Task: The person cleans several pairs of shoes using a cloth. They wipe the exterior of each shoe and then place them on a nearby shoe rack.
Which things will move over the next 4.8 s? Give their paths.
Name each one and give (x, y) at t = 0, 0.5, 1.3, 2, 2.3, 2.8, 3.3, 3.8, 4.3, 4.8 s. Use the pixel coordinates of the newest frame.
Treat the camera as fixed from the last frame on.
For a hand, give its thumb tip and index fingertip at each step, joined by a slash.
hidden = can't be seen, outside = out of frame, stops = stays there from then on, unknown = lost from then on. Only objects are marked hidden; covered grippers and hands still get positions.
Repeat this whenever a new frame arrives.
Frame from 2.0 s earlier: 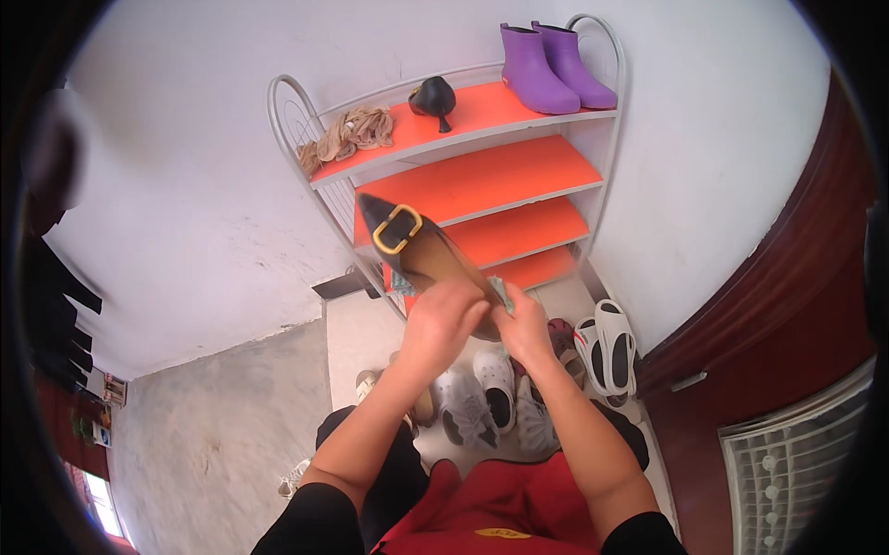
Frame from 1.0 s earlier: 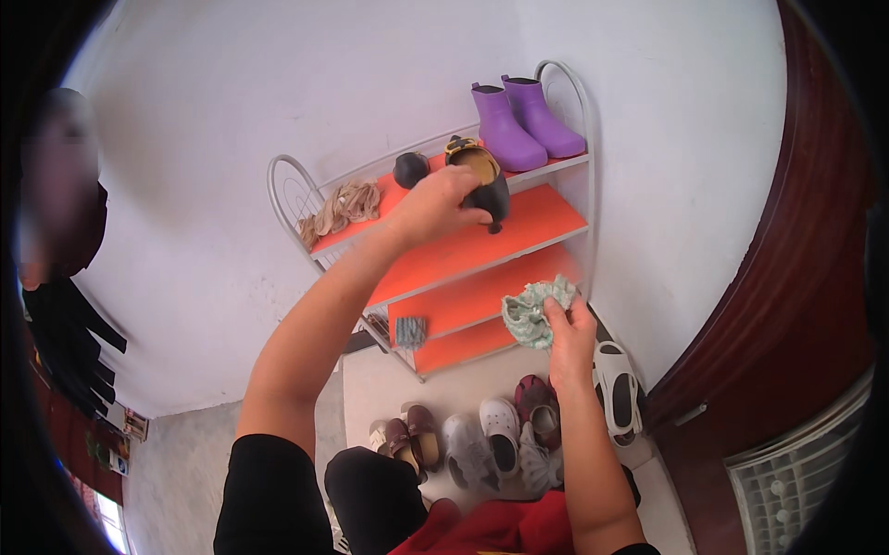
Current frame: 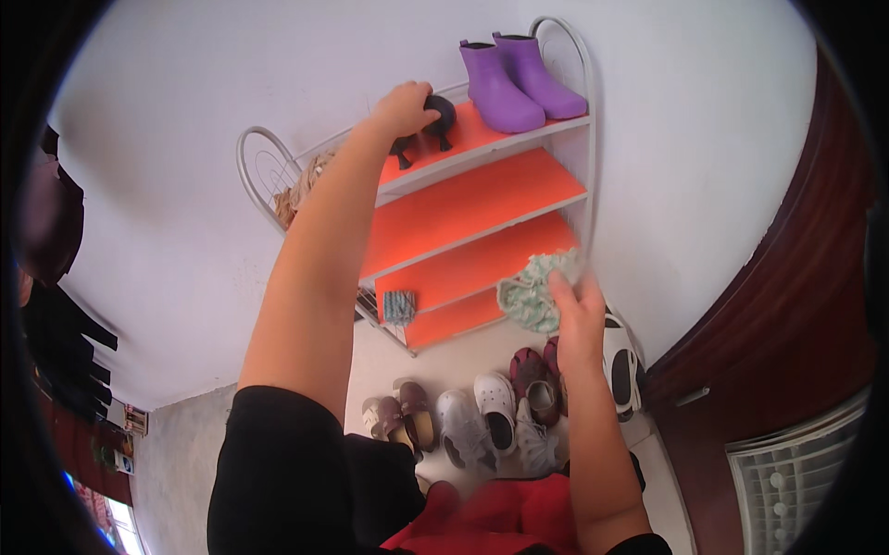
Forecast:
black high heel with gold buckle: (438, 115) hidden hidden hidden hidden (425, 128) stops
green and white cloth: (536, 291) (601, 265) (555, 321) (555, 304) (547, 315) (476, 307) (458, 313) (433, 328) (442, 332) (442, 324)
burgundy heeled loafer: (418, 413) (418, 413) (418, 413) (409, 400) (405, 397) (349, 358) (307, 335) (345, 319) (359, 323) (378, 345)
left hand: (433, 109)/(425, 92) (385, 127)/(370, 111) (420, 424)/(419, 420) (419, 409)/(424, 407) (403, 411)/(411, 407) (353, 358)/(372, 337) (316, 319)/(343, 295) (358, 312)/(383, 297) (360, 311)/(399, 297) (393, 313)/(441, 308)
right hand: (560, 272)/(562, 253) (621, 269)/(618, 242) (568, 299)/(561, 288) (581, 294)/(568, 276) (561, 302)/(551, 285) (490, 311)/(486, 283) (463, 314)/(464, 289) (449, 339)/(437, 315) (460, 338)/(441, 316) (459, 335)/(444, 312)

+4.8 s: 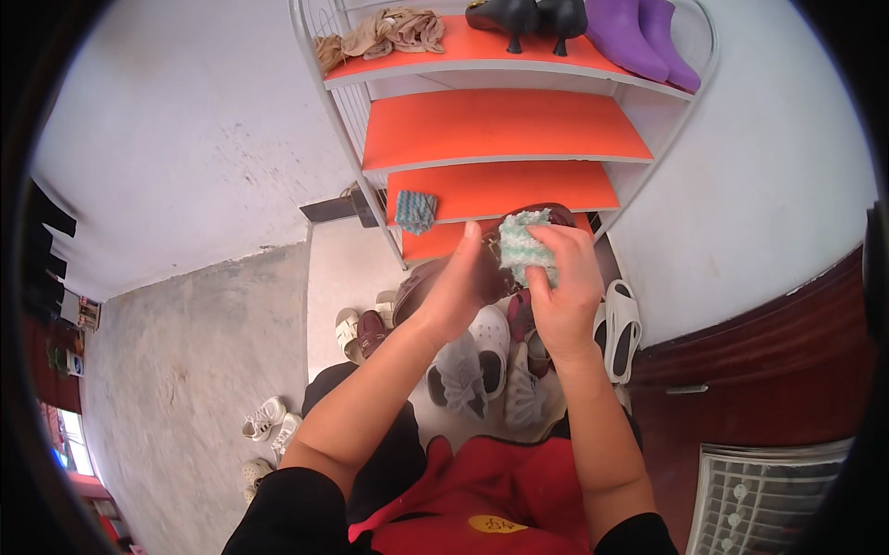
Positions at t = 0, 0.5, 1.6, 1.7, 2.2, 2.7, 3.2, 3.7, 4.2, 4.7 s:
green and white cloth: (525, 246) (519, 254) (553, 233) (530, 240) (570, 235) (466, 281) (419, 320) (594, 237) (551, 231) (526, 248)
burgundy heeled loafer: (486, 261) (476, 238) (455, 265) (448, 282) (450, 274) (420, 294) (452, 271) (452, 272) (448, 273) (445, 271)
left hand: (464, 216)/(513, 225) (433, 201)/(499, 212) (512, 281)/(511, 270) (512, 290)/(515, 278) (501, 288)/(502, 269) (497, 297)/(501, 280) (498, 300)/(503, 281) (509, 272)/(509, 258) (504, 277)/(503, 270) (500, 274)/(500, 263)
right hand: (537, 265)/(540, 232) (527, 278)/(528, 247) (568, 263)/(566, 227) (544, 273)/(534, 241) (588, 254)/(578, 219) (493, 308)/(474, 286) (457, 351)/(424, 332) (603, 245)/(605, 221) (570, 257)/(559, 224) (548, 267)/(534, 241)

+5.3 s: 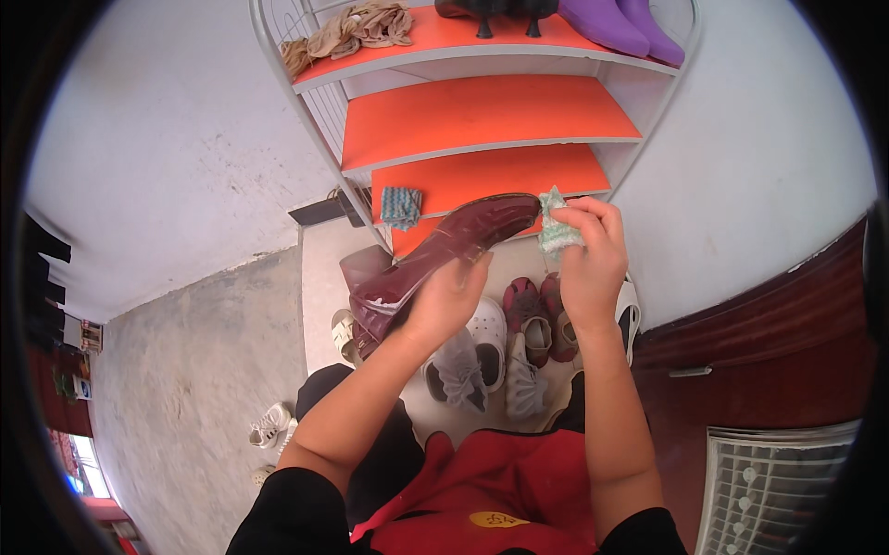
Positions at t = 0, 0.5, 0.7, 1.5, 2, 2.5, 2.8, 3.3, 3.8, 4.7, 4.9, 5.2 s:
green and white cloth: (557, 225) (489, 240) (487, 248) (587, 223) (519, 214) (466, 239) (434, 272) (428, 330) (451, 330) (522, 333) (555, 275) (464, 282)
burgundy heeled loafer: (438, 258) (430, 290) (431, 287) (436, 278) (459, 249) (443, 218) (413, 201) (389, 214) (416, 210) (441, 270) (457, 328) (462, 370)
left hand: (487, 262)/(485, 254) (479, 292)/(487, 277) (479, 302)/(477, 276) (493, 277)/(492, 258) (479, 247)/(484, 233) (415, 213)/(436, 200) (374, 201)/(392, 180) (349, 197)/(365, 177) (383, 202)/(399, 184) (415, 247)/(439, 236) (457, 357)/(466, 334) (481, 409)/(478, 393)
right hand: (573, 243)/(559, 215) (492, 283)/(477, 264) (501, 284)/(475, 259) (599, 217)/(596, 201) (546, 245)/(530, 200) (496, 289)/(481, 236) (458, 321)/(442, 280) (451, 343)/(435, 315) (463, 319)/(452, 289) (529, 317)/(514, 307) (568, 281)/(557, 255) (487, 308)/(477, 272)

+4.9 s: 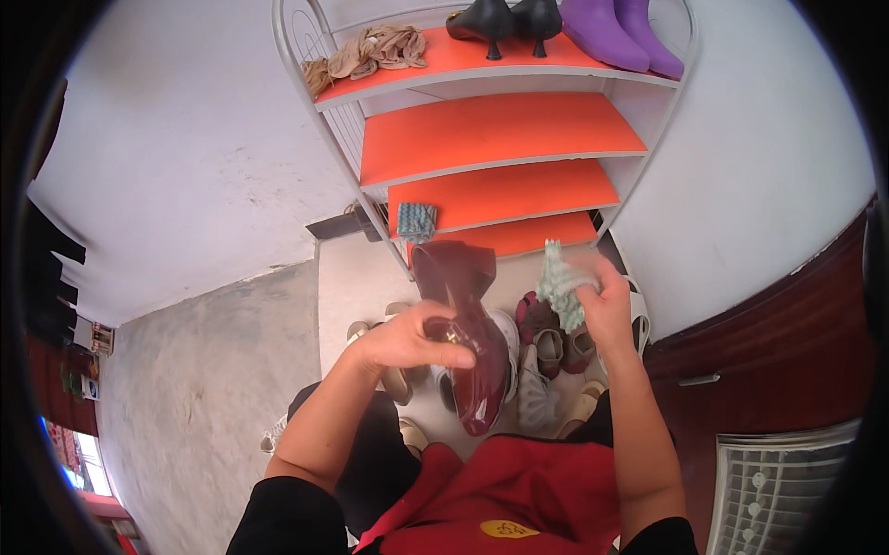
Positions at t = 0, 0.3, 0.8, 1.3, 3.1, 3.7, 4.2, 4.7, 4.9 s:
green and white cloth: (564, 284) (477, 290) (507, 291) (502, 289) (521, 269) (512, 272) (540, 261) (575, 263) (568, 264)
burgundy heeled loafer: (469, 333) (475, 374) (486, 397) (490, 391) (434, 122) (422, 143) (429, 135) (432, 133) (423, 132)
left hand: (470, 361)/(478, 340) (492, 411)/(489, 396) (488, 452)/(472, 428) (502, 436)/(487, 418) (393, 78)/(403, 71) (431, 102)/(425, 106) (420, 164)/(414, 128) (422, 152)/(408, 123) (367, 239)/(361, 232)
right hand: (576, 290)/(565, 266) (499, 315)/(489, 282) (515, 295)/(501, 297) (513, 297)/(506, 304) (525, 274)/(540, 283) (518, 280)/(532, 285) (551, 271)/(561, 274) (582, 260)/(593, 272) (573, 258)/(584, 268)

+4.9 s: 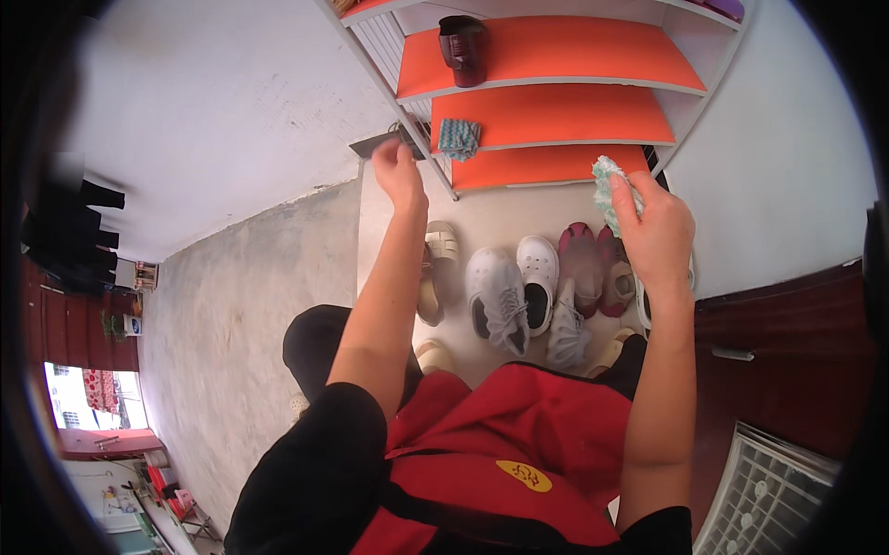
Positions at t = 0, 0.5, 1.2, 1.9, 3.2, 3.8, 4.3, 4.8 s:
green and white cloth: (610, 187) (571, 201) (581, 204) (557, 188) (585, 128) (546, 148) (539, 159) (499, 184)
burgundy heeled loafer: (428, 289) (417, 268) (420, 210) (345, 60) (502, 136) (465, 183) (464, 122) (480, 132)
left hand: (404, 153)/(398, 146) (409, 287)/(416, 281) (401, 219)/(424, 200) (373, 109)/(420, 75) (456, 126)/(513, 116) (503, 142)/(557, 161) (418, 113)/(497, 107) (437, 119)/(509, 115)
right hand: (615, 181)/(627, 195) (580, 193)/(594, 205) (592, 185)/(601, 195) (581, 156)/(568, 150) (591, 141)/(607, 134) (552, 167)/(557, 152) (546, 177)/(549, 163) (513, 203)/(509, 188)

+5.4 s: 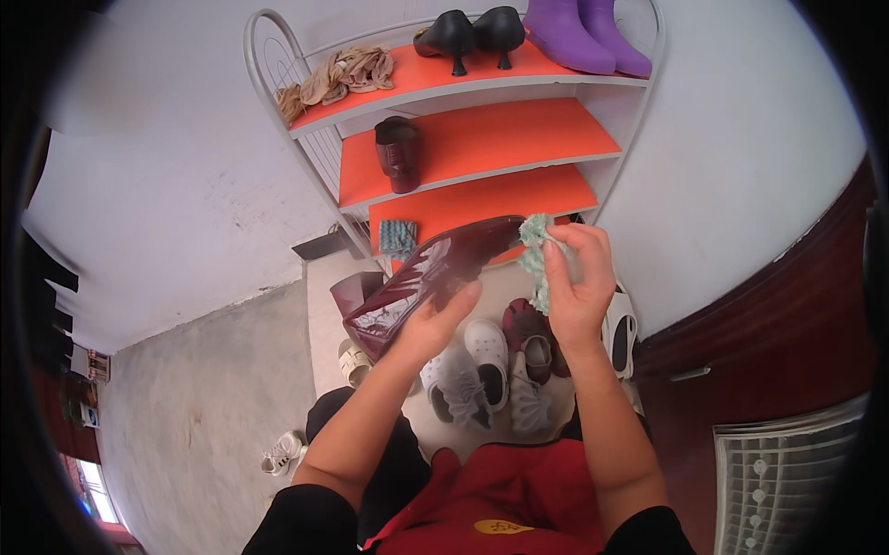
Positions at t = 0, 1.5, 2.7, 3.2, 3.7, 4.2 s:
green and white cloth: (536, 250) (545, 312) (548, 316) (545, 306) (494, 267) (439, 302)
burgundy heeled loafer: (428, 280) (426, 301) (427, 305) (419, 300) (419, 318) (417, 323)
left hand: (476, 288)/(472, 275) (477, 325)/(473, 296) (476, 333)/(474, 301) (471, 311)/(468, 296) (478, 308)/(478, 299) (475, 309)/(480, 298)
right hand: (554, 246)/(559, 232) (536, 258)/(517, 264) (535, 262)/(516, 264) (543, 245)/(529, 263) (500, 279)/(500, 261) (462, 314)/(454, 304)

